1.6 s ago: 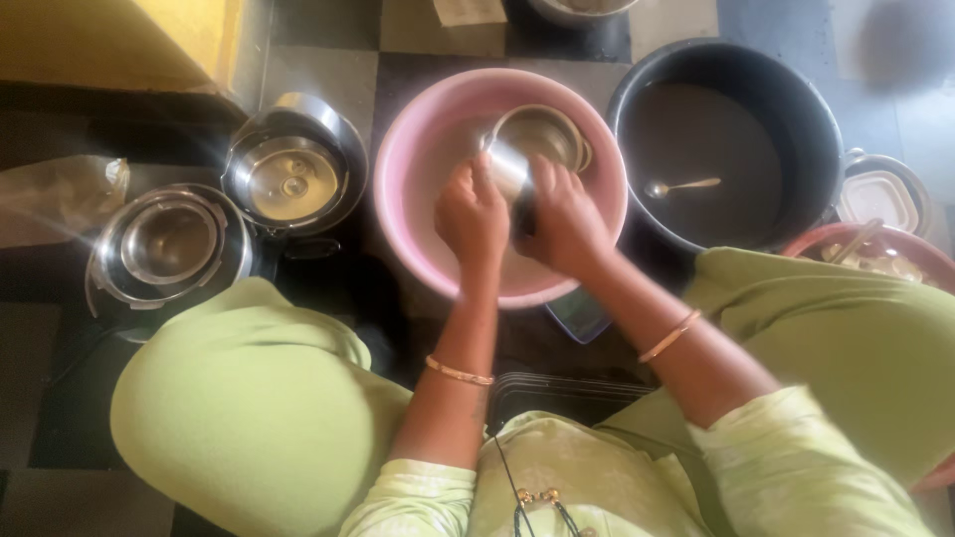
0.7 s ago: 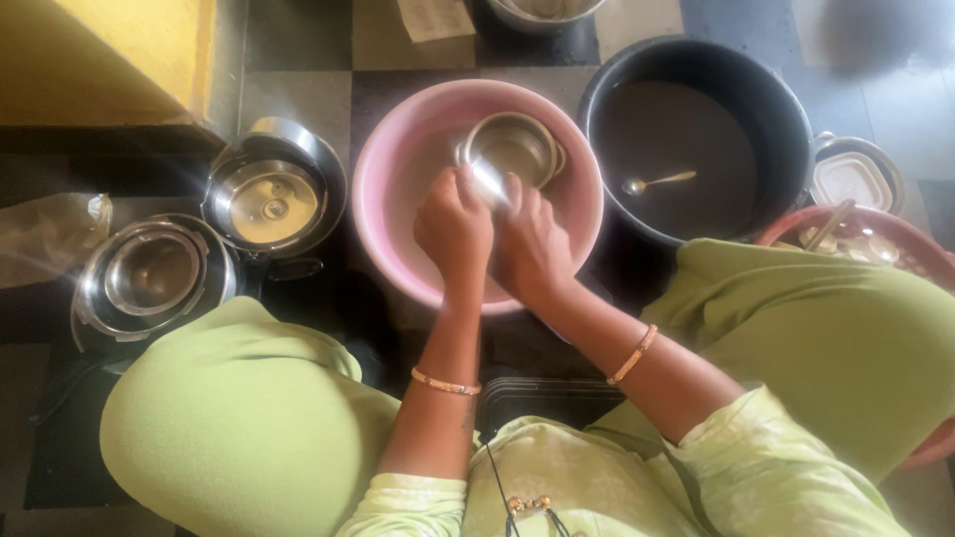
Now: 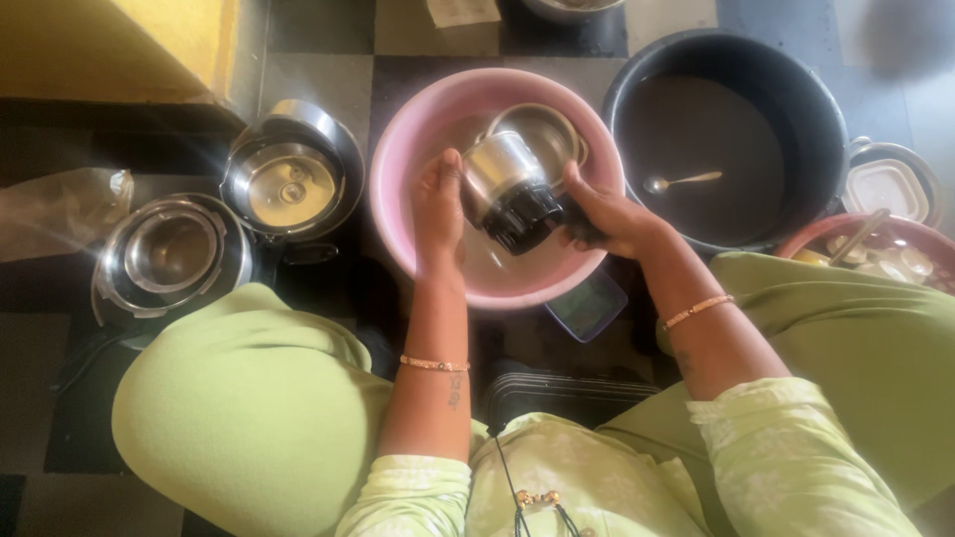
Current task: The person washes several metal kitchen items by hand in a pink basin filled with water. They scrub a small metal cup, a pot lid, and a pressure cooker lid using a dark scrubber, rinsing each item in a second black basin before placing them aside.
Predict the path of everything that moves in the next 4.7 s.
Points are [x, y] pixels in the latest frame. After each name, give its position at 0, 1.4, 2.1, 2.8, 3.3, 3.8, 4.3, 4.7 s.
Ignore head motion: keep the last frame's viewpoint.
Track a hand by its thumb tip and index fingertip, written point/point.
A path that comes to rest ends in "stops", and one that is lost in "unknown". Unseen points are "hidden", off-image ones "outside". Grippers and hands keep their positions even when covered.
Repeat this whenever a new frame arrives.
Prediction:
small steel mixer jar with black base: [510, 189] [489, 240] [505, 244] [470, 231] stops
dark scrubber pad: [579, 221] [626, 275] [599, 286] [595, 283] [605, 287] [605, 244] [574, 254] [595, 290]
left hand: [450, 152]/[470, 159] [478, 252]/[477, 249] [481, 264]/[483, 253] [518, 248]/[506, 219] [561, 242]/[546, 257] [577, 245]/[580, 250] [555, 249]/[548, 241] [520, 233]/[516, 228]
right hand: [573, 169]/[555, 202] [612, 254]/[609, 248] [601, 295]/[600, 287] [600, 293]/[602, 283] [600, 290]/[608, 281] [611, 247]/[611, 239] [574, 259]/[581, 239] [598, 290]/[599, 275]

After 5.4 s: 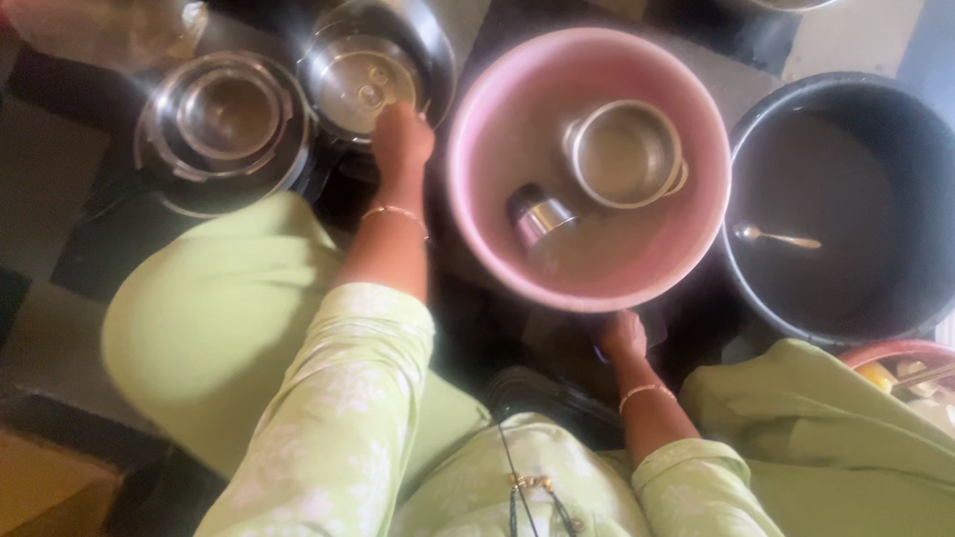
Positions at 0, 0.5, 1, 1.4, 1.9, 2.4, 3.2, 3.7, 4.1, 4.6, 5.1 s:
black rubber gasket ring: [367, 82] [367, 82] [367, 82] [353, 93] [374, 94] [551, 147] [523, 174] [530, 169] [531, 171] [537, 163] [544, 107]
left hand: [422, 114]/[413, 119] [412, 134]/[406, 130] [426, 108]/[398, 129] [406, 87]/[381, 117] [438, 93]/[409, 113] [596, 170]/[557, 195] [565, 186]/[550, 172] [507, 169]/[505, 164] [503, 183]/[494, 182] [501, 177]/[488, 172] [527, 111]/[529, 99]
right hand: [601, 321]/[605, 320] [587, 318]/[601, 307] [582, 319]/[593, 305] [586, 321]/[599, 316] [585, 308]/[598, 294] [589, 303]/[601, 305] [603, 324]/[609, 317] [593, 330]/[601, 317] [596, 328]/[602, 320] [593, 330]/[598, 326] [602, 316]/[601, 308]

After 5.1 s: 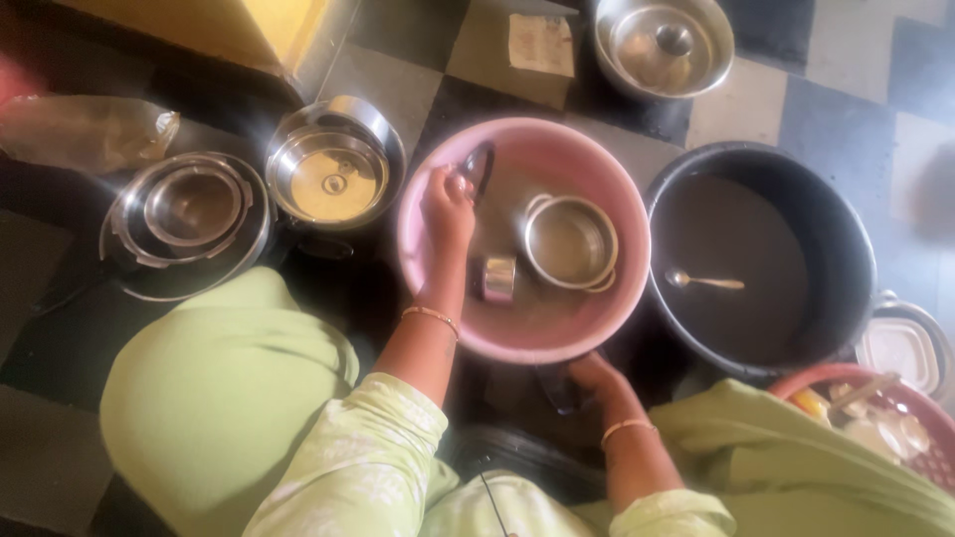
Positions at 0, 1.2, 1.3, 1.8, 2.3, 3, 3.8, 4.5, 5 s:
dark scrubber pad: hidden [603, 281] [586, 263] [571, 250] [566, 244] [601, 227] [645, 206] [594, 198] [614, 198]
black rubber gasket ring: [475, 173] [574, 249] [580, 255] [577, 258] [574, 270] [570, 273] [570, 240] [543, 235] [561, 238]
left hand: [456, 178]/[457, 168] [516, 217]/[529, 232] [518, 226]/[531, 239] [526, 231]/[540, 240] [517, 228]/[537, 229] [547, 231]/[559, 217] [482, 205]/[486, 210] [403, 183]/[454, 233] [435, 188]/[494, 215]
right hand: [552, 367]/[551, 358] [597, 264]/[591, 250] [582, 251]/[579, 236] [553, 238]/[544, 225] [546, 232]/[537, 214] [550, 207]/[558, 222] [649, 141]/[639, 212] [587, 143]/[590, 193] [622, 141]/[613, 205]

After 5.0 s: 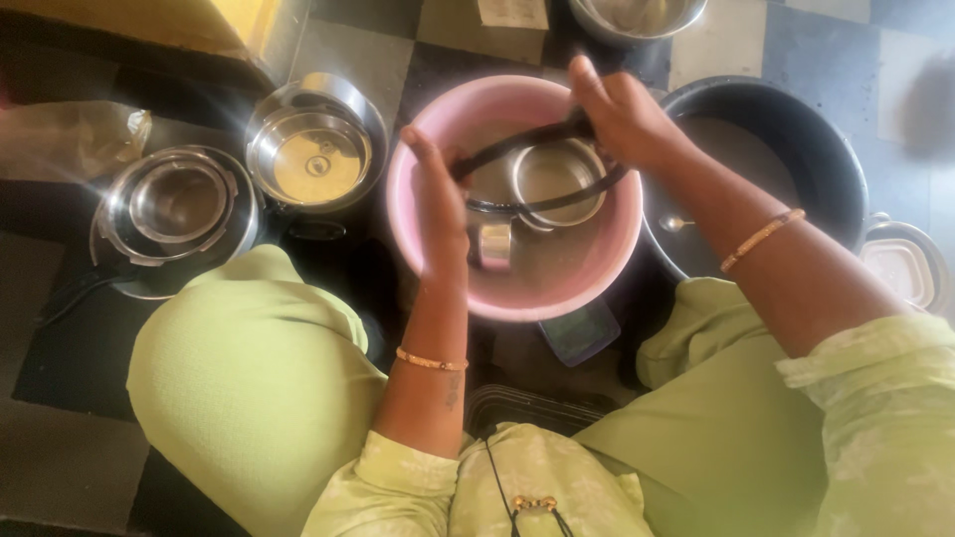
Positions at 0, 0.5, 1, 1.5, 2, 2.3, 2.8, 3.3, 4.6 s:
dark scrubber pad: [582, 124] [583, 120] [587, 99] [566, 130] [535, 142] [532, 143] [531, 141] [542, 144] [553, 150]
black rubber gasket ring: [537, 169] [547, 166] [555, 165] [548, 142] [564, 163] [565, 155] [560, 156] [567, 170] [547, 142]
left hand: [412, 131]/[472, 158] [467, 125]/[487, 159] [485, 139]/[498, 156] [460, 137]/[492, 158] [478, 142]/[506, 166] [473, 142]/[506, 165] [475, 138]/[503, 169] [486, 142]/[511, 177] [536, 165]/[524, 174]
right hand: [581, 64]/[582, 133] [580, 61]/[593, 129] [582, 51]/[581, 100] [573, 123]/[559, 108] [517, 138]/[517, 127] [518, 141]/[516, 141] [513, 140]/[512, 140] [525, 140]/[525, 133] [535, 143]/[539, 139]

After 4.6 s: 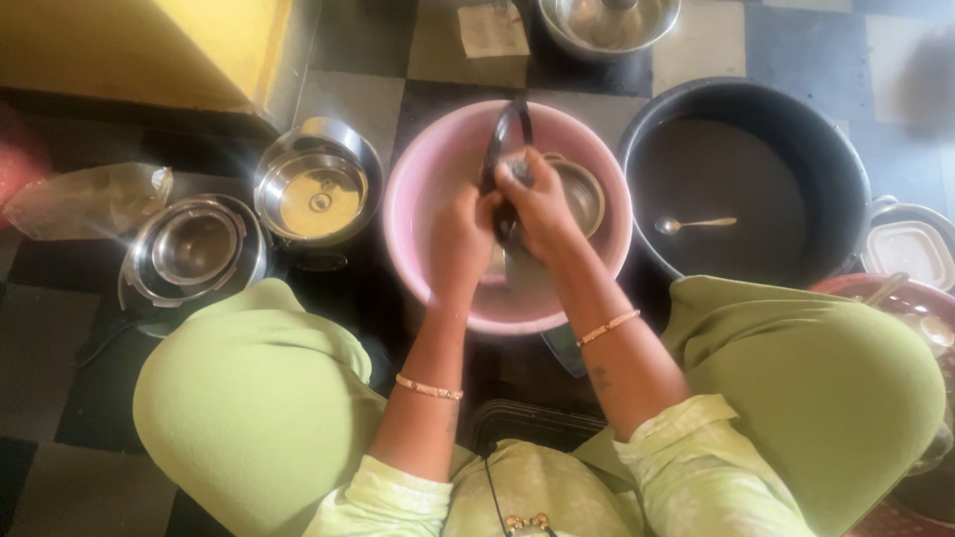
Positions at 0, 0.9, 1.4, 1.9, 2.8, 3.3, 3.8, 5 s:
dark scrubber pad: [516, 173] [546, 171] [514, 186] [513, 182] [527, 169] [524, 177] [539, 173] [522, 195]
black rubber gasket ring: [507, 167] [539, 192] [521, 180] [518, 183] [519, 163] [521, 180] [541, 196] [498, 191]
left hand: [495, 192]/[487, 201] [510, 235]/[504, 233] [487, 209]/[486, 216] [492, 203]/[484, 221] [507, 197]/[491, 193] [486, 203]/[481, 217] [483, 230]/[489, 233] [445, 182]/[467, 193]
right hand: [497, 169]/[502, 164] [566, 142]/[552, 136] [500, 192]/[499, 182] [504, 180]/[502, 170] [516, 169]/[514, 155] [508, 178]/[506, 164] [544, 157]/[543, 144] [524, 186]/[516, 183]

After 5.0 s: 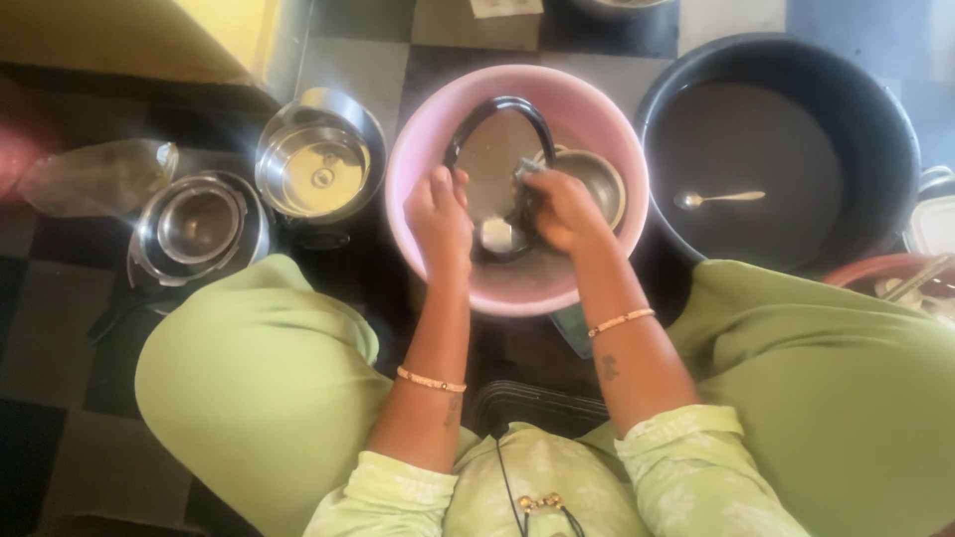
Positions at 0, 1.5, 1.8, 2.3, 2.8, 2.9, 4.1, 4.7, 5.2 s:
dark scrubber pad: [527, 182] [514, 176] [560, 172] [543, 172] [507, 193] [527, 184] [576, 186] [595, 187] [587, 180]
black rubber gasket ring: [500, 179] [502, 221] [512, 212] [508, 211] [500, 226] [501, 216] [504, 180] [494, 164] [494, 164]
left hand: [441, 172]/[465, 183] [448, 162]/[476, 202] [434, 165]/[480, 190] [446, 163]/[480, 204] [453, 167]/[483, 212] [440, 169]/[479, 204] [404, 194]/[434, 200] [361, 200]/[381, 206] [354, 194]/[360, 196]
right hand: [528, 173]/[521, 169] [503, 181]/[511, 173] [545, 164]/[543, 157] [533, 173]/[532, 164] [505, 200]/[501, 187] [522, 188]/[517, 174] [562, 190]/[561, 171] [582, 188]/[584, 171] [573, 183]/[575, 167]

